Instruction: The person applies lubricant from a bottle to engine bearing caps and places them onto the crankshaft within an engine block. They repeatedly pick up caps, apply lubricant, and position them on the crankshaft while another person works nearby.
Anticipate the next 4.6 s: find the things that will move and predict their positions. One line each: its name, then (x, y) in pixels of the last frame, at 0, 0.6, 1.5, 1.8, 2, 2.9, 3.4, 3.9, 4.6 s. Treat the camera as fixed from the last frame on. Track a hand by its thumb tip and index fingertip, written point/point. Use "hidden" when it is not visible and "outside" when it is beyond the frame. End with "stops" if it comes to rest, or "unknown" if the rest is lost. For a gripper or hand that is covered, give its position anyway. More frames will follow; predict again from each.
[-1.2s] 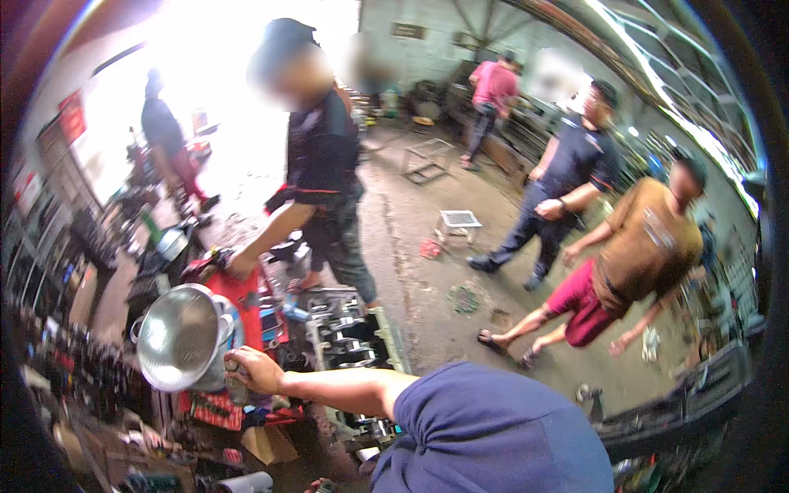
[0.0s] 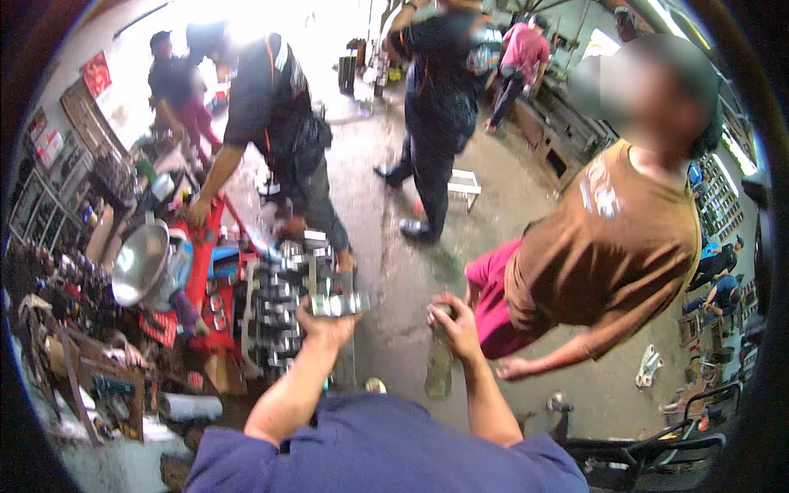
metal bearing cap: (337, 304) (363, 296) (368, 301) (367, 300) (369, 301) (363, 300) (362, 301) (359, 305) (280, 356)
clear plastic lubricant bottle: (439, 357) (425, 382) hidden hidden hidden hidden (423, 382) (416, 378) (499, 310)
left hand: (308, 295)/(330, 279) (321, 292)/(351, 268) (325, 294)/(354, 284) (327, 293)/(354, 287) (329, 293)/(358, 287) (326, 295)/(355, 288) (325, 296)/(349, 288) (319, 300)/(336, 297) (251, 349)/(270, 347)
right hand: (435, 311)/(437, 295) (386, 353)/(366, 301) (388, 352)/(373, 305) (389, 352)/(373, 301) (387, 355)/(370, 305) (385, 349)/(369, 298) (388, 350)/(366, 303) (384, 350)/(354, 311) (545, 270)/(534, 265)

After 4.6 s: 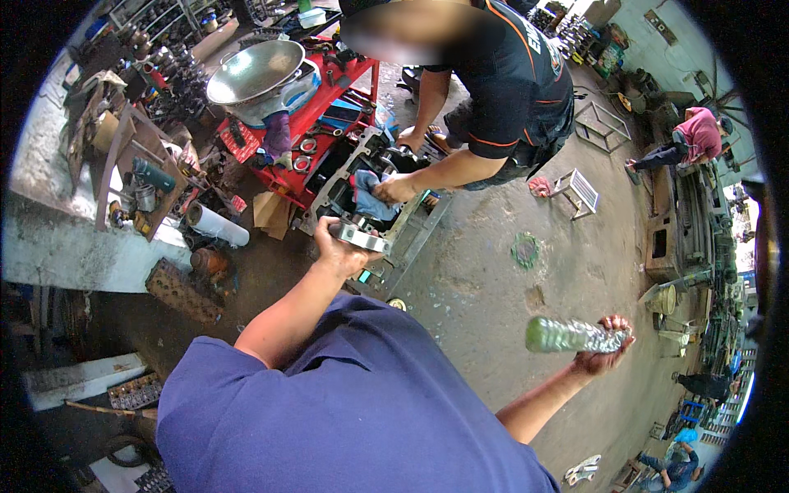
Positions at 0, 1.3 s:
metal bearing cap: (360, 237) (337, 152)
clear plastic lubricant bottle: (573, 335) (522, 437)
left hand: (336, 213)/(355, 221) (319, 133)/(345, 135)
right hand: (628, 336)/(624, 325) (563, 467)/(569, 462)

